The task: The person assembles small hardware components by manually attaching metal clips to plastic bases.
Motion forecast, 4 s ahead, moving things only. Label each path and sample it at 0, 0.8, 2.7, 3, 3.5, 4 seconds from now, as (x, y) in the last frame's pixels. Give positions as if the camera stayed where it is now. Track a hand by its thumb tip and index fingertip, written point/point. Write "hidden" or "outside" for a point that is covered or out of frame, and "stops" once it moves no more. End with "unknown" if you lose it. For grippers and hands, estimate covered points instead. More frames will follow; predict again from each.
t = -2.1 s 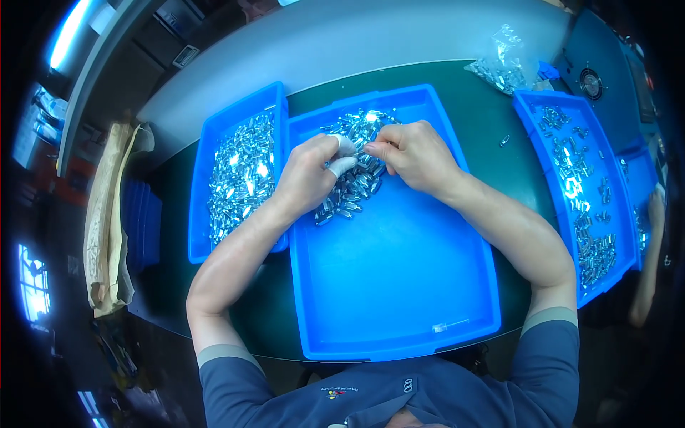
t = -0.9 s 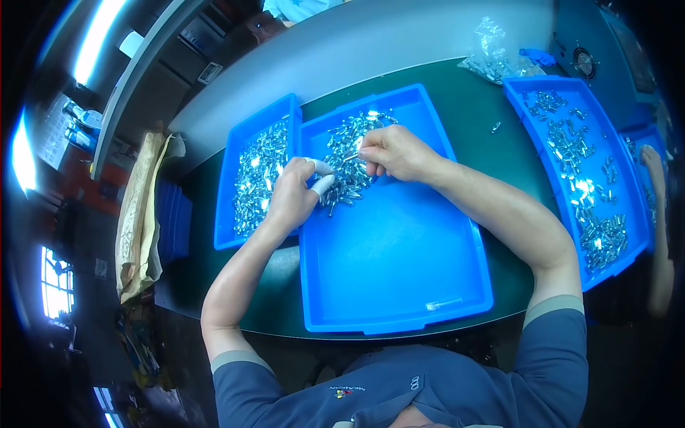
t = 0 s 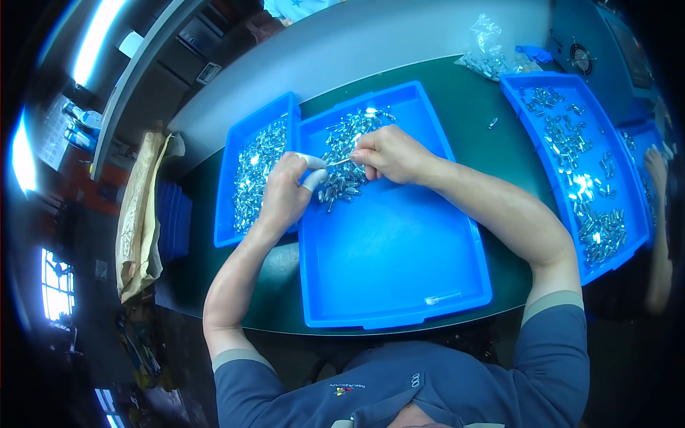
thin metal rod tool: (339, 163) (349, 150) hidden hidden hidden hidden
small chrome cap: hidden (334, 204) (319, 171) hidden hidden hidden
left hand: (322, 174)/(320, 167) (332, 211)/(329, 204) (313, 176)/(311, 167) (305, 200)/(306, 178) (313, 203)/(316, 191) (310, 208)/(312, 197)
right hand: (355, 154)/(365, 166) (357, 146)/(367, 157) (344, 157)/(356, 165) (344, 151)/(356, 156) (340, 153)/(353, 158) (338, 155)/(350, 159)

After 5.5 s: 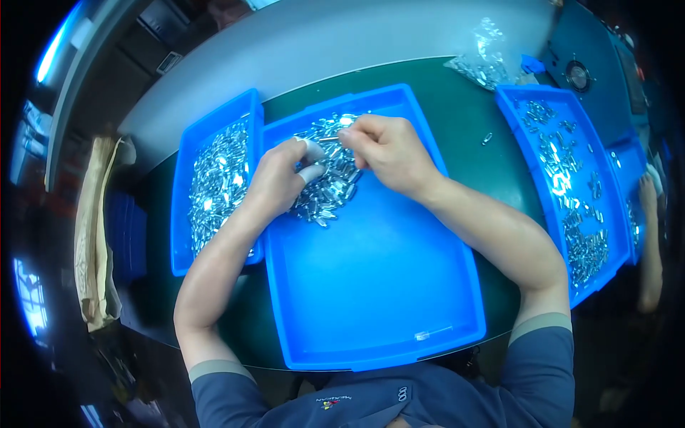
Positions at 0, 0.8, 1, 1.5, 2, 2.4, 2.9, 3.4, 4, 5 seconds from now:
thin metal rod tool: (330, 139) (334, 146) (332, 152) (333, 154) (336, 154) (330, 158) (311, 162) (335, 136) (328, 153) (334, 148)
small chrome cap: hidden (320, 161) (319, 153) (323, 151) (330, 157) (320, 162) (303, 165) hidden hidden hidden
small chrome cap: hidden hidden hidden hidden hidden hidden hidden hidden (305, 168) (324, 152)
left hand: (321, 170)/(317, 156) (317, 167)/(315, 159) (317, 155)/(313, 152) (317, 143)/(315, 139) (331, 163)/(332, 154) (316, 169)/(317, 161) (305, 169)/(307, 161) (243, 141)/(237, 130) (298, 176)/(298, 166) (320, 158)/(320, 148)
right hand: (343, 134)/(347, 148) (344, 138)/(352, 153) (342, 143)/(352, 158) (342, 147)/(350, 160) (347, 143)/(356, 155) (337, 149)/(351, 163) (326, 158)/(338, 164) (346, 128)/(355, 147) (338, 141)/(349, 158) (348, 136)/(356, 151)

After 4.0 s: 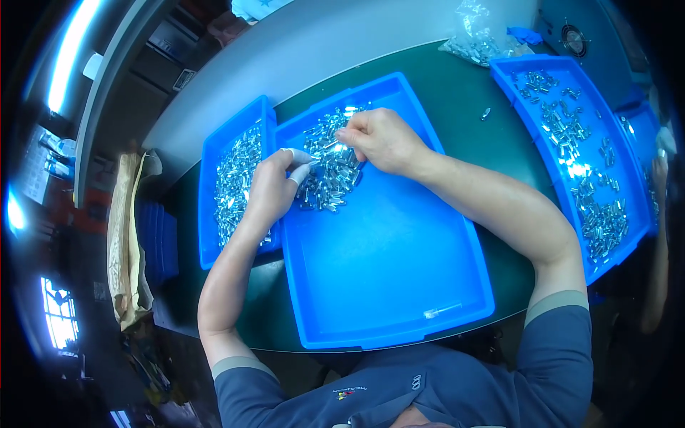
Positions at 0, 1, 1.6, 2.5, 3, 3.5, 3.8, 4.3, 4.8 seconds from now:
small chrome cap: (314, 162) (328, 145) (326, 153) hidden hidden hidden hidden hidden hidden
small chrome cap: hidden hidden hidden (311, 150) (323, 146) (328, 152) (310, 152) hidden hidden
left hand: (308, 170)/(308, 161) (325, 150)/(325, 142) (325, 159)/(323, 151) (310, 160)/(311, 150) (318, 149)/(316, 140) (328, 155)/(333, 147) (297, 157)/(299, 147) (310, 165)/(309, 153) (306, 157)/(309, 144)

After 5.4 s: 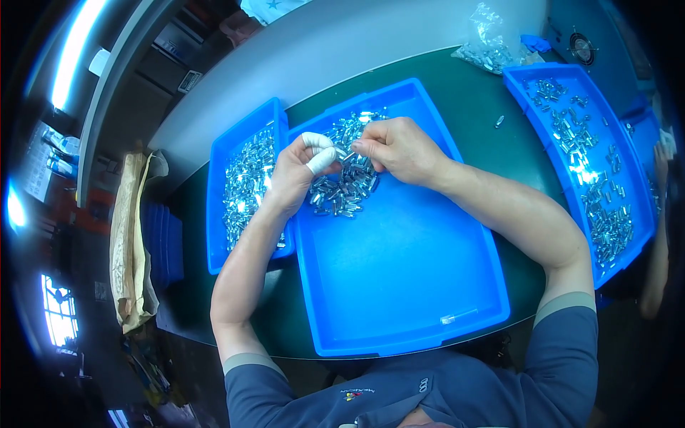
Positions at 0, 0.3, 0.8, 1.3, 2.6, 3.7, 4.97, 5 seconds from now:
thin metal rod tool: (349, 155) (350, 148) (352, 148) (349, 145) (352, 149) (343, 134) (351, 142) (351, 142)
small chrome cap: (339, 152) (342, 152) (345, 152) (313, 151) hidden hidden hidden hidden
left hand: (333, 151)/(329, 146) (338, 156)/(341, 146) (343, 155)/(347, 148) (305, 156)/(307, 148) (347, 163)/(344, 150) (275, 157)/(269, 146) (335, 146)/(336, 139) (337, 148)/(337, 140)
right hand: (354, 145)/(369, 158) (359, 137)/(367, 149) (356, 134)/(368, 149) (357, 131)/(370, 150) (359, 139)/(374, 153) (354, 124)/(366, 144) (360, 131)/(371, 147) (361, 131)/(371, 147)

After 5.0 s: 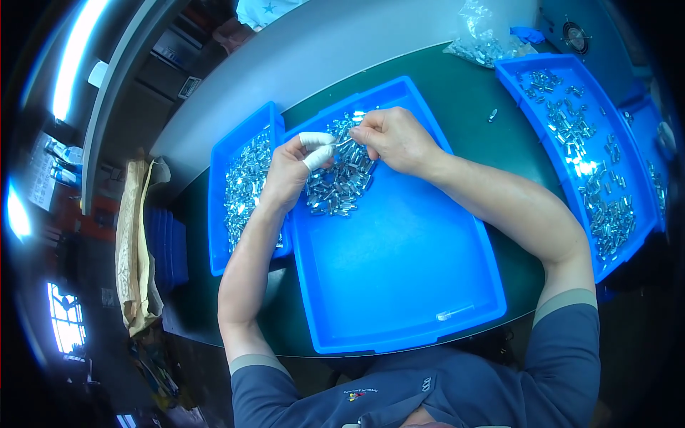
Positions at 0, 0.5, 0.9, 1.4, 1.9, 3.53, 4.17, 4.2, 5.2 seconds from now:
thin metal rod tool: (342, 142) (346, 145) (345, 144) (346, 151) (343, 155) (344, 161) (339, 155) (337, 156) (346, 165)
small chrome cap: hidden hidden hidden hidden hidden hidden (318, 170) (318, 171) (338, 168)
left hand: (329, 149)/(330, 141) (340, 156)/(339, 148) (339, 151)/(339, 144) (333, 157)/(334, 146) (331, 162)/(333, 151) (333, 168)/(328, 158) (308, 169)/(307, 156) (312, 173)/(312, 161) (336, 173)/(334, 164)
right hand: (351, 131)/(363, 147) (351, 130)/(365, 147) (352, 130)/(364, 146) (354, 151)/(369, 154) (353, 154)/(368, 169) (353, 159)/(367, 161) (349, 153)/(365, 160) (348, 153)/(364, 161) (355, 164)/(366, 168)

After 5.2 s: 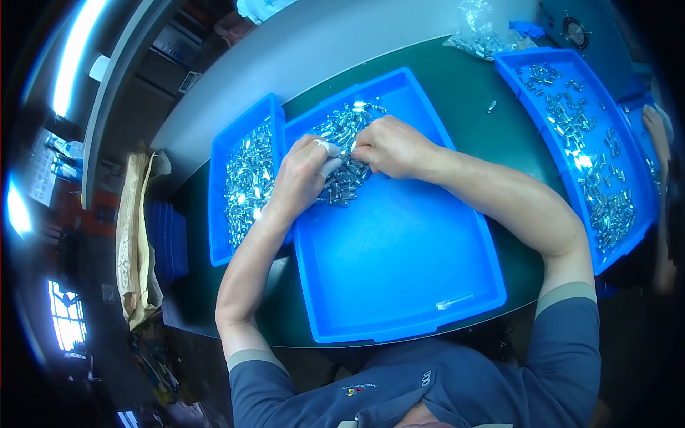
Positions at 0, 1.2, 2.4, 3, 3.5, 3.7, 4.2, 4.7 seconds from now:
left hand: (337, 163)/(335, 154) (326, 159)/(321, 148) (309, 163)/(308, 147) (333, 159)/(327, 149) (339, 162)/(335, 154) (324, 163)/(321, 155) (310, 169)/(310, 163) (333, 165)/(330, 153)

